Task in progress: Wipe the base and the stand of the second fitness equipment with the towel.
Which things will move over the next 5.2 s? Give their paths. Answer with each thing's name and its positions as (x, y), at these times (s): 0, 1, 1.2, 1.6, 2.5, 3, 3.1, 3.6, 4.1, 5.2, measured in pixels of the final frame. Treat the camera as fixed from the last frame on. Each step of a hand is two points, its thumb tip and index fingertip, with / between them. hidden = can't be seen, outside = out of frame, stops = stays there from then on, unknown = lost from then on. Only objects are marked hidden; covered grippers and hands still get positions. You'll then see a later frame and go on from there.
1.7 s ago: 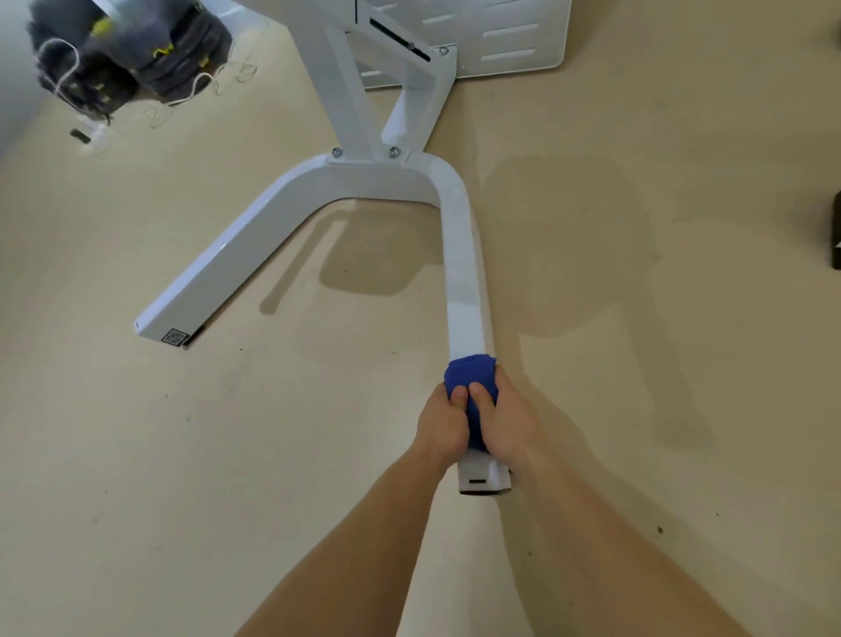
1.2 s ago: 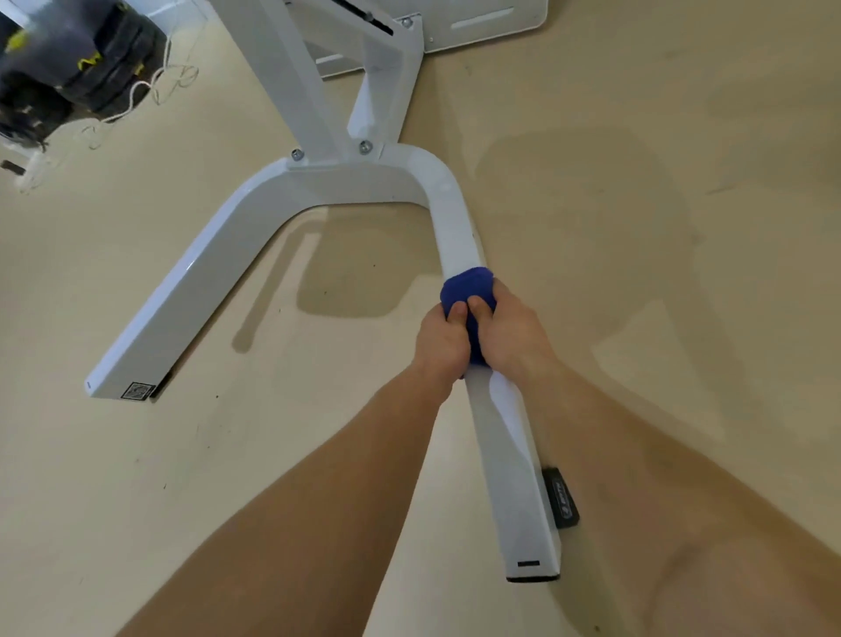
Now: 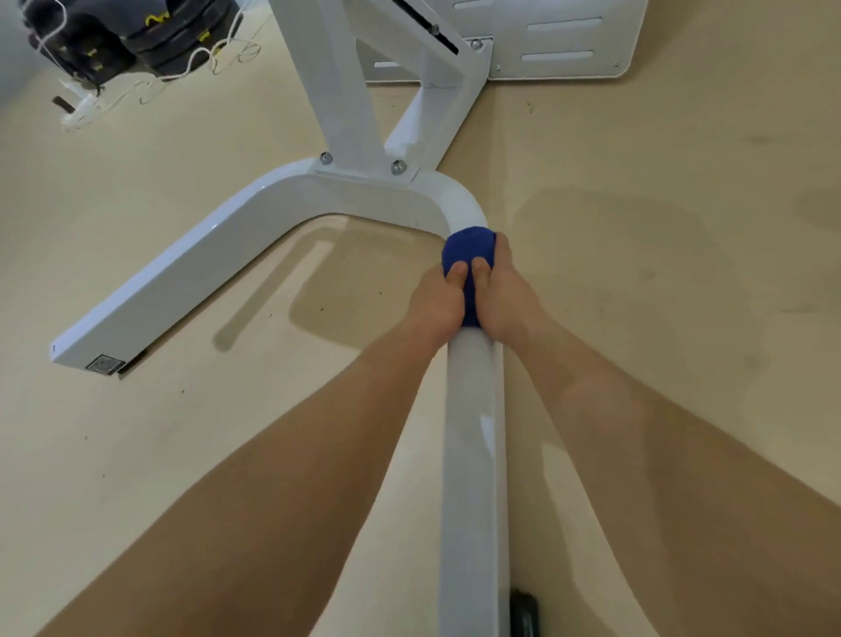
blue towel: (469, 260) (476, 322) (473, 277) (438, 191) (453, 198) (443, 204) (445, 194) (393, 158) (394, 167) (416, 220)
left hand: (458, 260)/(473, 275) (457, 316)/(466, 330) (457, 277)/(471, 295) (433, 188)/(447, 204) (441, 193)/(449, 209) (419, 200)/(400, 209) (423, 186)/(384, 195) (385, 154)/(348, 151) (396, 170)/(381, 181) (391, 211)/(405, 228)
right hand: (480, 257)/(496, 234) (487, 326)/(481, 343) (486, 270)/(478, 284) (447, 175)/(447, 202) (458, 186)/(452, 205) (467, 192)/(450, 165) (465, 191)/(454, 160) (453, 182)/(441, 157) (457, 186)/(445, 169) (450, 194)/(447, 182)

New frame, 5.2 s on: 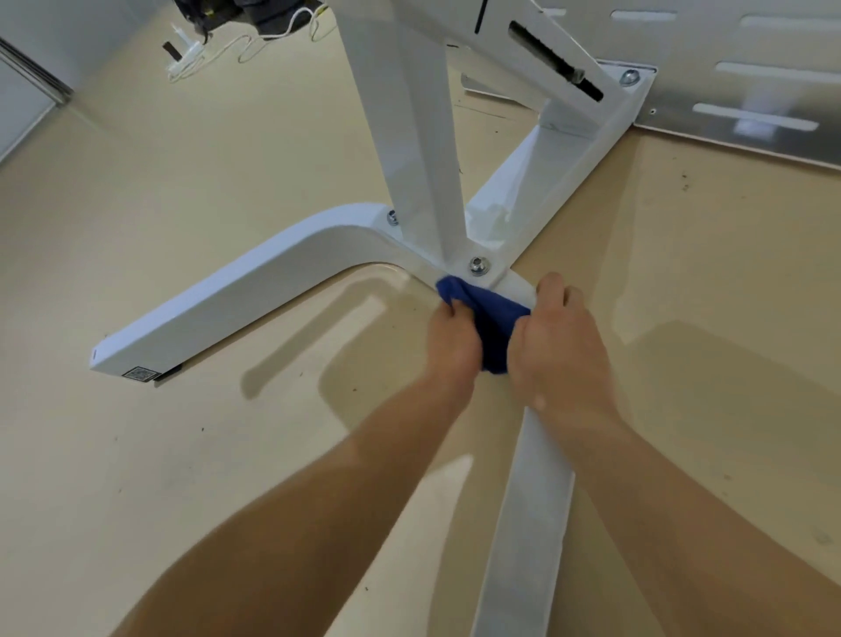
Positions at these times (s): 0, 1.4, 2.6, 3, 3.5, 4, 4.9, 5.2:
blue towel: (486, 319) (449, 307) (417, 110) (437, 237) (399, 177) (488, 348) hidden hidden
left hand: (457, 304)/(471, 322) (424, 291)/(430, 303) (439, 87)/(347, 64) (431, 236)/(421, 233) (387, 165)/(395, 172) (501, 349)/(481, 352) unknown
right hand: (539, 326)/(538, 308) (536, 364)/(549, 309) (525, 366)/(544, 313) (526, 370)/(543, 328) (524, 364)/(542, 322) (522, 415)/(527, 318) unknown

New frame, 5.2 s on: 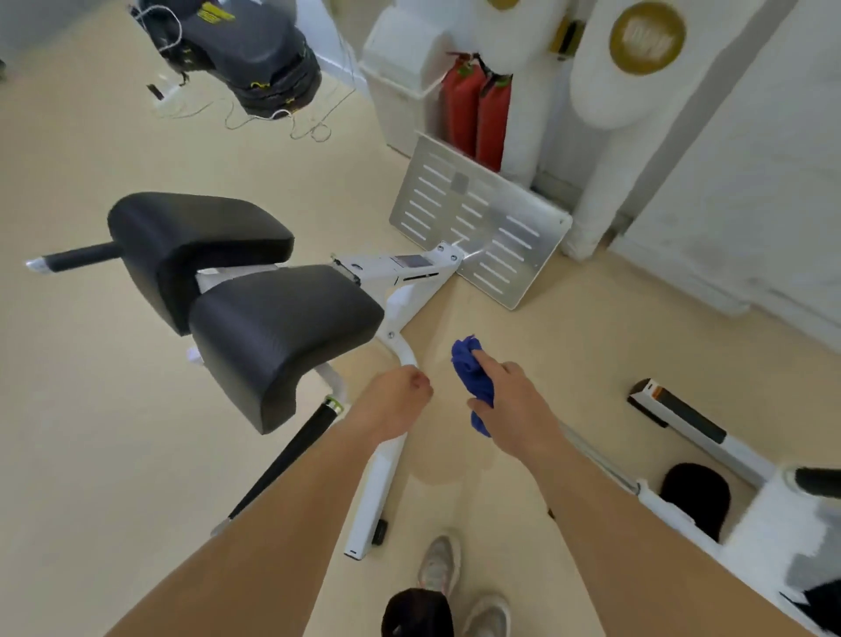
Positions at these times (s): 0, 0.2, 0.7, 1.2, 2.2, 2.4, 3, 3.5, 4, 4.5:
blue towel: (474, 378) (451, 307) (366, 130) (344, 57) (462, 126) (475, 165) (459, 286) (397, 316) (409, 301) (401, 328)
left hand: (423, 383)/(425, 388) (380, 332)/(379, 342) (249, 210)/(265, 219) (232, 166)/(247, 183) (433, 176)/(434, 188) (472, 208)/(469, 218) (458, 293)/(443, 303) (419, 334)/(411, 330) (429, 332)/(424, 328) (413, 354)/(406, 352)
right hand: (474, 395)/(476, 347) (456, 326)/(447, 280) (387, 130)/(362, 125) (352, 55)/(322, 37) (470, 124)/(441, 126) (483, 160)/(455, 169) (465, 289)/(453, 285) (409, 317)/(392, 310) (416, 304)/(406, 295) (404, 327)/(393, 319)

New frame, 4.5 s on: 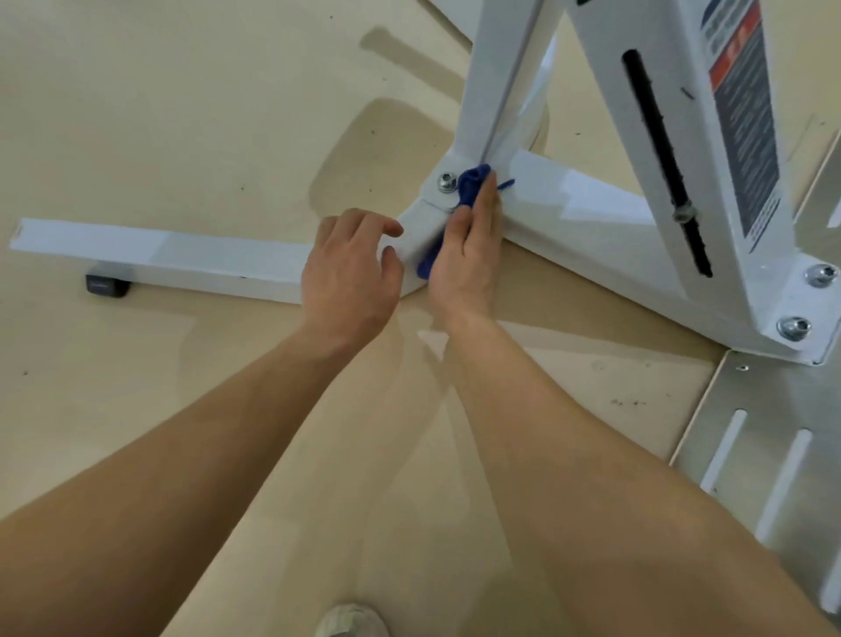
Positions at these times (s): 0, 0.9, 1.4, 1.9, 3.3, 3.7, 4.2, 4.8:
blue towel: (467, 204) (404, 301) (374, 284) (422, 242) (465, 266) (537, 233) (548, 253) (539, 247)
left hand: (382, 249)/(390, 230) (411, 342)/(380, 305) (328, 291)/(323, 289) (405, 260)/(403, 210) (439, 275)/(445, 237) (514, 249)/(491, 229) (523, 260)/(518, 257) (514, 251)/(515, 251)
right hand: (467, 208)/(492, 175) (419, 314)/(431, 259) (387, 299)/(396, 260) (457, 273)/(458, 250) (472, 284)/(482, 283) (563, 257)/(560, 240) (566, 330)/(567, 280) (552, 322)/(556, 262)

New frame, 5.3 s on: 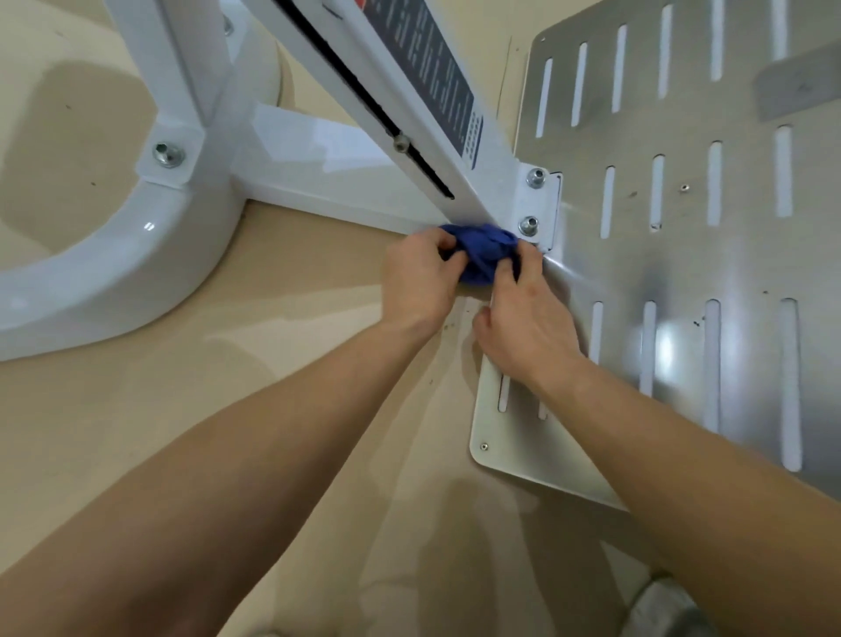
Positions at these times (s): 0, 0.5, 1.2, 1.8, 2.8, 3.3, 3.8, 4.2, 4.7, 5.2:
blue towel: (481, 251) (435, 180) (377, 161) (387, 141) outside (430, 214) (465, 254) (462, 255) (406, 243) (532, 352)
left hand: (460, 253)/(459, 252) (413, 189)/(404, 191) (355, 168)/(345, 167) (355, 146)/(342, 132) outside (396, 195)/(383, 190) (444, 251)/(434, 252) (442, 245)/(433, 234) (388, 240)/(388, 239) (384, 367)/(377, 353)
right hand: (487, 305)/(502, 265) (447, 198)/(467, 175) (412, 154)/(447, 175) (403, 128)/(422, 102) unknown

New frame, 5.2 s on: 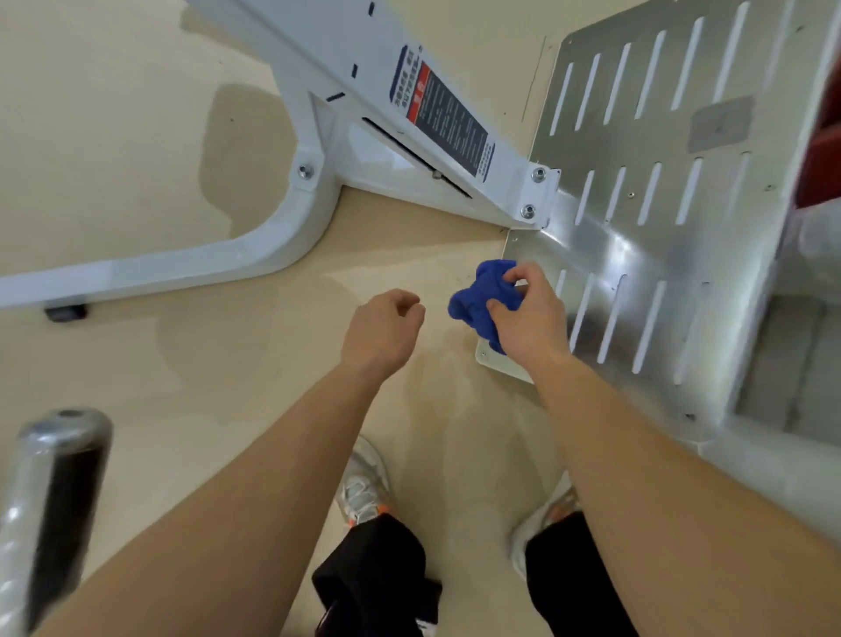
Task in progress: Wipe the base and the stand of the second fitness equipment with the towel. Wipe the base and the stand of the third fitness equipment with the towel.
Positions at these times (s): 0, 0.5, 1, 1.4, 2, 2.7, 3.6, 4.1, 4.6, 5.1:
blue towel: (486, 302) (545, 429) hidden hidden hidden hidden hidden outside outside outside
left hand: (416, 304)/(415, 297) (320, 458)/(341, 433) unknown
right hand: (500, 302)/(503, 282) (600, 434)/(555, 359) unknown

